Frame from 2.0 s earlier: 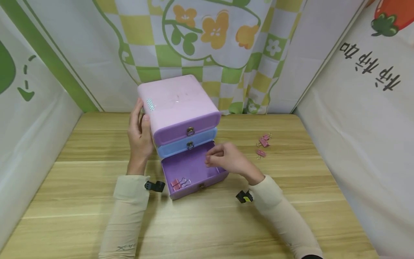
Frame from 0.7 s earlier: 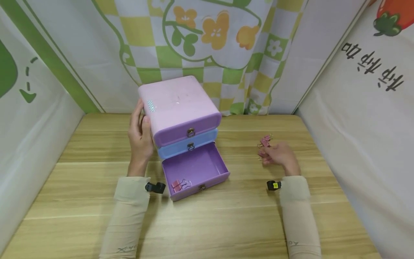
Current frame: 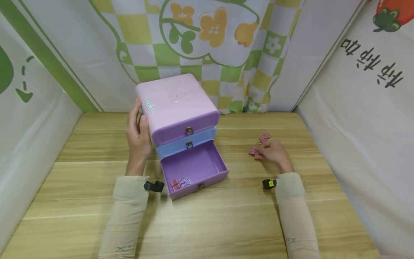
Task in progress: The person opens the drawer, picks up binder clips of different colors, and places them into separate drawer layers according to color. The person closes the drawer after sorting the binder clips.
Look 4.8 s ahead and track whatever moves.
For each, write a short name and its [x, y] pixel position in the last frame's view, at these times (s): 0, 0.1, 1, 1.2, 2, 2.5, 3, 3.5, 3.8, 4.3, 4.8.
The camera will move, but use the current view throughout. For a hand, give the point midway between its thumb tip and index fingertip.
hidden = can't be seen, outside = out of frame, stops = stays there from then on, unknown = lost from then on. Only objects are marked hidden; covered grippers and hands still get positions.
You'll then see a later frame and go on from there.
pink binder clip: [252, 151] [252, 151] [246, 149] [242, 149] [217, 158] [200, 167] [188, 177] stops
right hand: [249, 150] [248, 149] [244, 147] [240, 146] [217, 154] [198, 163] [185, 171] [184, 175] [185, 174] [194, 162] [215, 146]

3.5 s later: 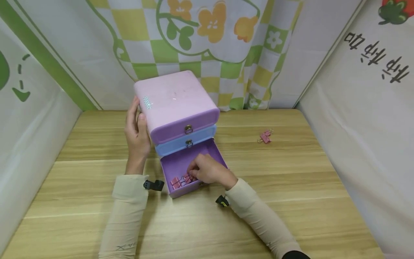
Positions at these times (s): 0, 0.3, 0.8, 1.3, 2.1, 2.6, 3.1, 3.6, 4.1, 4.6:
pair of pink binder clips: [265, 138] [265, 138] [265, 138] [265, 138] [265, 138] [264, 138] [263, 137] [256, 140] [243, 137] [226, 140]
right hand: [184, 173] [185, 173] [193, 161] [214, 144] [257, 129] [257, 134] [257, 135] [251, 138] [240, 136] [225, 138]

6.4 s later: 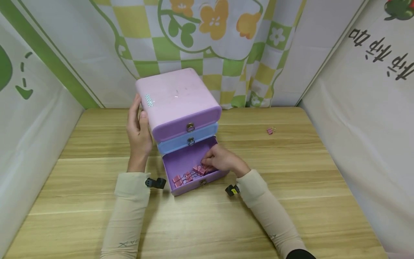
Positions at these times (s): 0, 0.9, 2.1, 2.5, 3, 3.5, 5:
small pink binder clip: [270, 131] [270, 131] [270, 132] [270, 131] [270, 132] [270, 131] [243, 131]
right hand: [197, 163] [212, 147] [265, 129] [270, 130] [270, 131] [268, 127] [239, 126]

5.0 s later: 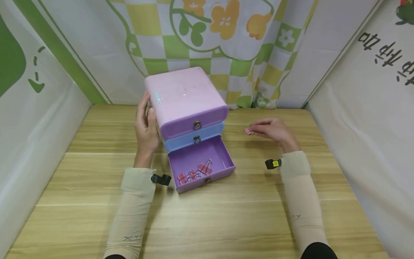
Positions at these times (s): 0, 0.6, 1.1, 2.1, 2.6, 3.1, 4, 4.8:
purple bottom drawer: [201, 164] [201, 164] [201, 164] [201, 164] [201, 164] [201, 164] [201, 163] [198, 154]
small pink binder clip: [248, 131] [228, 148] [218, 165] [214, 167] [214, 167] [214, 167] [214, 167] hidden
right hand: [245, 126] [224, 142] [212, 159] [212, 161] [209, 191] [202, 187] [201, 179] [195, 161]

